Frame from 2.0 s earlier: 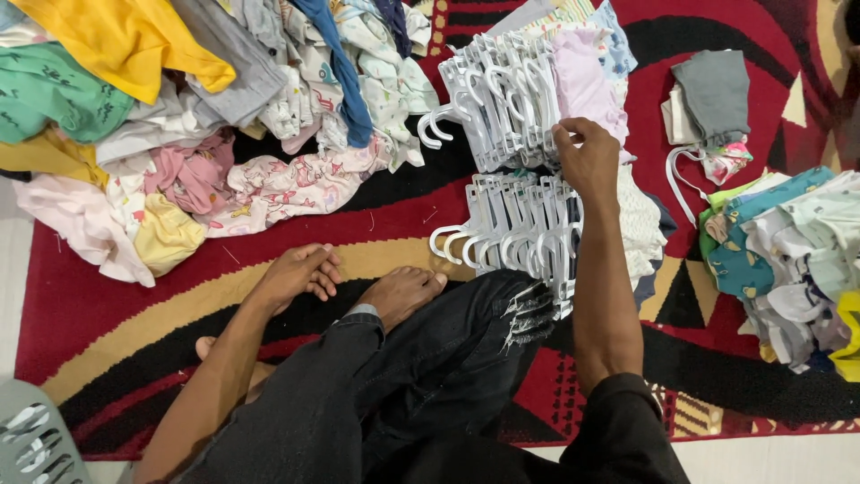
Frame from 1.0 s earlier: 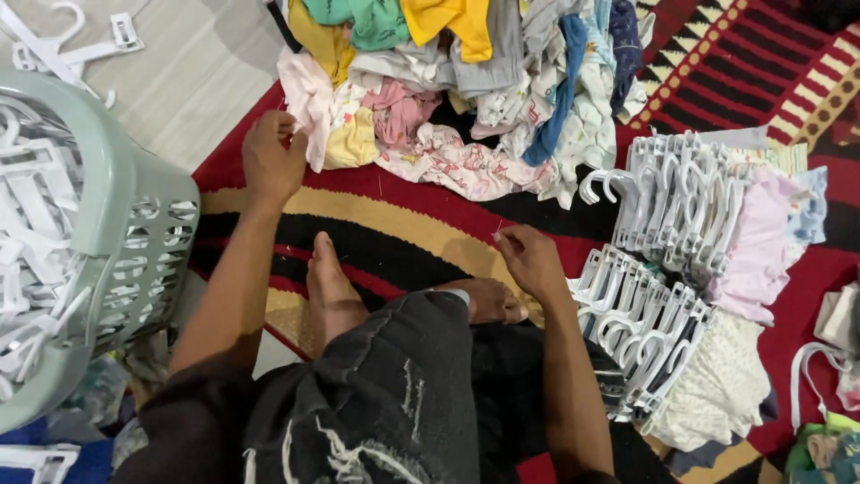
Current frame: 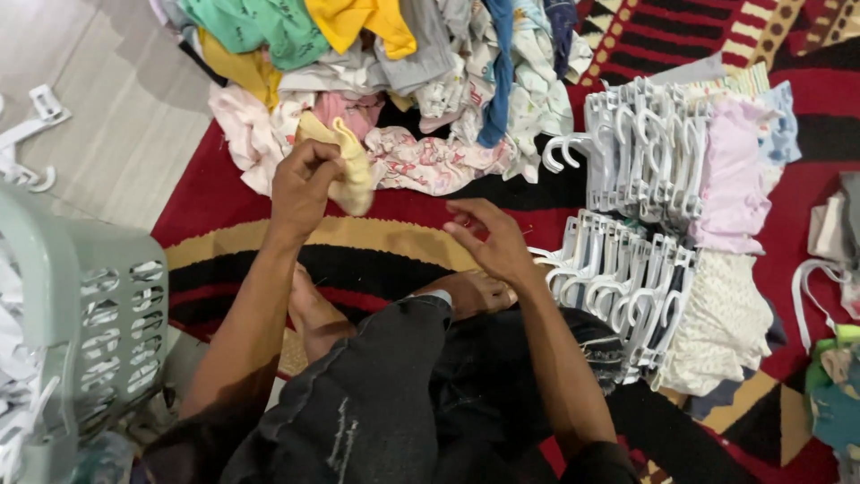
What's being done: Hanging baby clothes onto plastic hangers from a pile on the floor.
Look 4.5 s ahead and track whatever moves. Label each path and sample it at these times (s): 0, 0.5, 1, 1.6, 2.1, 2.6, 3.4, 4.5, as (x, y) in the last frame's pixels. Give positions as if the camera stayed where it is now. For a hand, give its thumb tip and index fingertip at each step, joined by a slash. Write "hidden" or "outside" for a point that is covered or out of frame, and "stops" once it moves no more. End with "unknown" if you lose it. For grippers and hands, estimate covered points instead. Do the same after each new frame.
pale yellow baby shorts: (343, 164) (431, 205) (436, 230) (460, 228) (450, 227) (462, 237) (447, 222) (428, 215)
left hand: (342, 166)/(342, 162) (435, 234)/(434, 221) (417, 207)/(427, 188) (394, 209)/(408, 185) (387, 201)/(388, 187) (453, 245)/(458, 226) (393, 202)/(397, 210) (371, 196)/(370, 184)
right hand: (446, 230)/(448, 203) (446, 237)/(456, 219) (467, 247)/(480, 226) (540, 205)/(555, 188) (529, 202)/(539, 188) (471, 240)/(470, 225) (514, 186)/(518, 178) (472, 192)/(476, 185)

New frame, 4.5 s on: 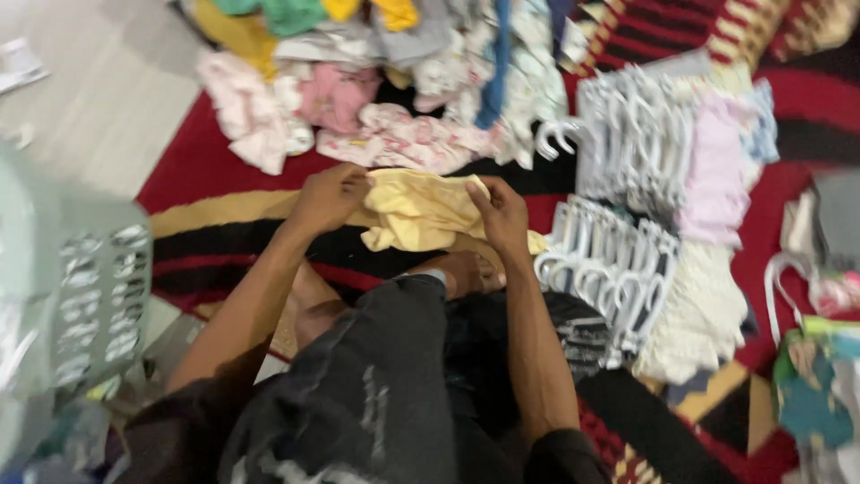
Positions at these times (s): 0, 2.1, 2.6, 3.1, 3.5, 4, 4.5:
pale yellow baby shorts: (422, 211) (422, 207) (429, 222) (453, 223) (450, 230) (453, 233) (447, 237)
white plastic clip hanger: hidden hidden (334, 106) (482, 149) (464, 168) (481, 241) (483, 240)
right hand: (467, 187)/(471, 181) (471, 195)/(477, 191) (483, 199)/(482, 193) (506, 208)/(517, 192) (491, 221)/(499, 195) (495, 213)/(499, 200) (510, 203)/(507, 194)

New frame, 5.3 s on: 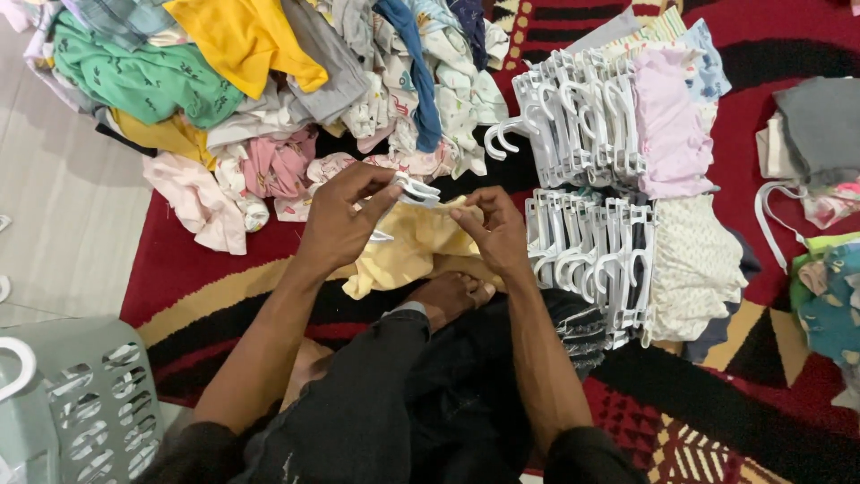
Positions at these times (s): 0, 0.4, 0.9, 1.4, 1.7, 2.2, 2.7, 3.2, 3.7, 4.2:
pale yellow baby shorts: (410, 245) (406, 251) (401, 255) (399, 256) (397, 258) (394, 258) (393, 259) (396, 254) (410, 232) (429, 243)
white plastic clip hanger: (403, 195) (392, 203) (400, 209) (402, 212) (402, 216) (400, 216) (396, 213) (389, 202) (408, 181) (408, 218)
left hand: (399, 191)/(398, 177) (403, 207)/(404, 206) (404, 210)/(399, 213) (402, 210)/(396, 215) (404, 214)/(398, 215) (406, 215)/(401, 216) (404, 212)/(400, 211) (401, 204)/(406, 198) (384, 208)/(373, 209) (420, 250)/(409, 218)
right hand: (453, 216)/(465, 200) (452, 221)/(457, 209) (443, 225)/(447, 215) (443, 231)/(447, 219) (445, 234)/(449, 224) (445, 230)/(452, 217) (446, 230)/(451, 215) (432, 237)/(437, 203) (481, 193)/(487, 188) (475, 197)/(477, 184)

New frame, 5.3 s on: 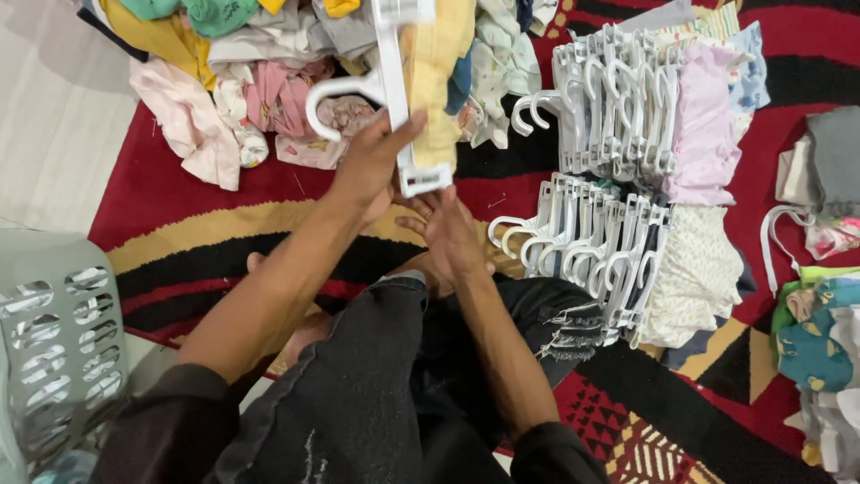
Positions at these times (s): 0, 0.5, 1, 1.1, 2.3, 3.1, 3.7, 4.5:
pale yellow baby shorts: (437, 74) (442, 96) (443, 95) (445, 93) (446, 97) (455, 133) stops
white plastic clip hanger: (394, 87) (402, 121) (400, 108) (399, 109) (411, 117) (414, 185) (426, 174) (424, 173)
left hand: (420, 117)/(423, 123) (410, 126)/(426, 147) (417, 120)/(425, 136) (414, 118)/(425, 137) (434, 195)/(403, 204) (377, 221)/(365, 203) (421, 175)/(439, 148) (434, 171)/(439, 164)
right hand: (451, 189)/(421, 181) (455, 180)/(455, 179) (450, 188)/(450, 183) (443, 192)/(444, 185) (458, 189)/(470, 180) (485, 187)/(490, 170) (465, 183)/(470, 170) (468, 189)/(466, 172)

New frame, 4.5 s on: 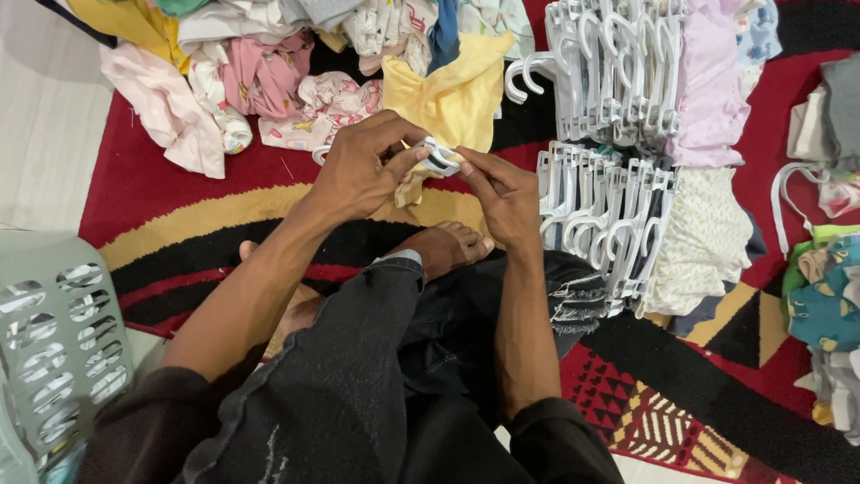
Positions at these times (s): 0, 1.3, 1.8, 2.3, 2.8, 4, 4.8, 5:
pale yellow baby shorts: (442, 105) (442, 104) (458, 97) (439, 80) (418, 70) (437, 71) stops
white plastic clip hanger: (414, 155) (417, 149) (396, 128) (373, 108) (334, 90) (385, 68) stops
left hand: (424, 151)/(428, 144) (409, 203)/(390, 150) (423, 155)/(409, 166) (418, 116)/(405, 126) (363, 71)/(367, 96) (436, 166)/(381, 200) (435, 161)/(391, 200) (433, 163)/(389, 203)
right hand: (461, 169)/(458, 151) (485, 154)/(496, 131) (493, 152)/(507, 136) (432, 177)/(429, 162) (430, 179)/(420, 174) (469, 165)/(466, 149) (450, 178)/(457, 153) (448, 181)/(456, 155)

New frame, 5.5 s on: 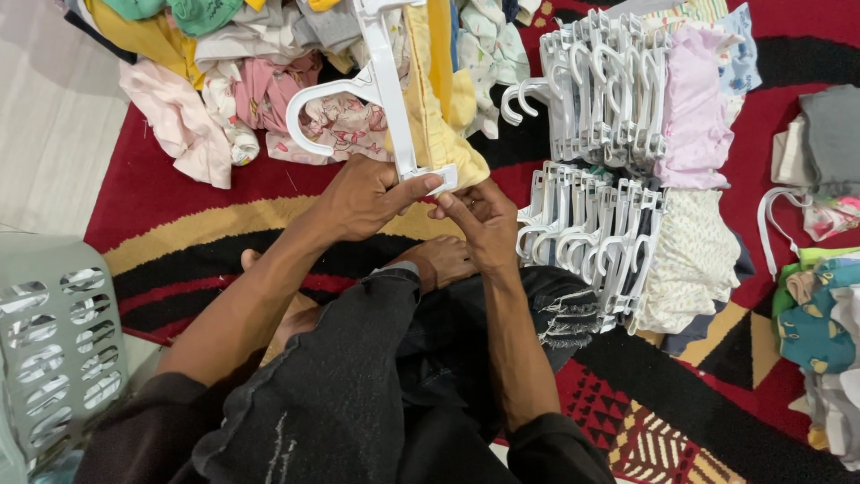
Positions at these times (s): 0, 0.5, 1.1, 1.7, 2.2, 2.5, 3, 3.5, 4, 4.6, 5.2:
pale yellow baby shorts: (437, 94) (439, 97) (434, 127) (436, 121) (506, 139) (712, 197) outside (711, 256) (704, 261) stops
white plastic clip hanger: (388, 89) (390, 89) (458, 155) (483, 150) (635, 119) outside outside (658, 255) (648, 259) stops
left hand: (435, 176)/(394, 218) (438, 180)/(397, 219) (418, 213)/(388, 215) (431, 217)/(426, 184) (366, 179)/(371, 176) (375, 174)/(378, 179) (383, 176)/(385, 179) (383, 175)/(385, 178) (382, 177)/(383, 177) (380, 178)/(382, 177) (327, 164)/(329, 163)
right hand: (444, 199)/(453, 172) (448, 197)/(457, 173) (465, 172)/(467, 159) (446, 180)/(455, 159) (635, 185)/(629, 157) outside outside (667, 275)/(681, 259) (645, 284)/(661, 270) (686, 278)/(688, 269) (441, 191)/(438, 183)

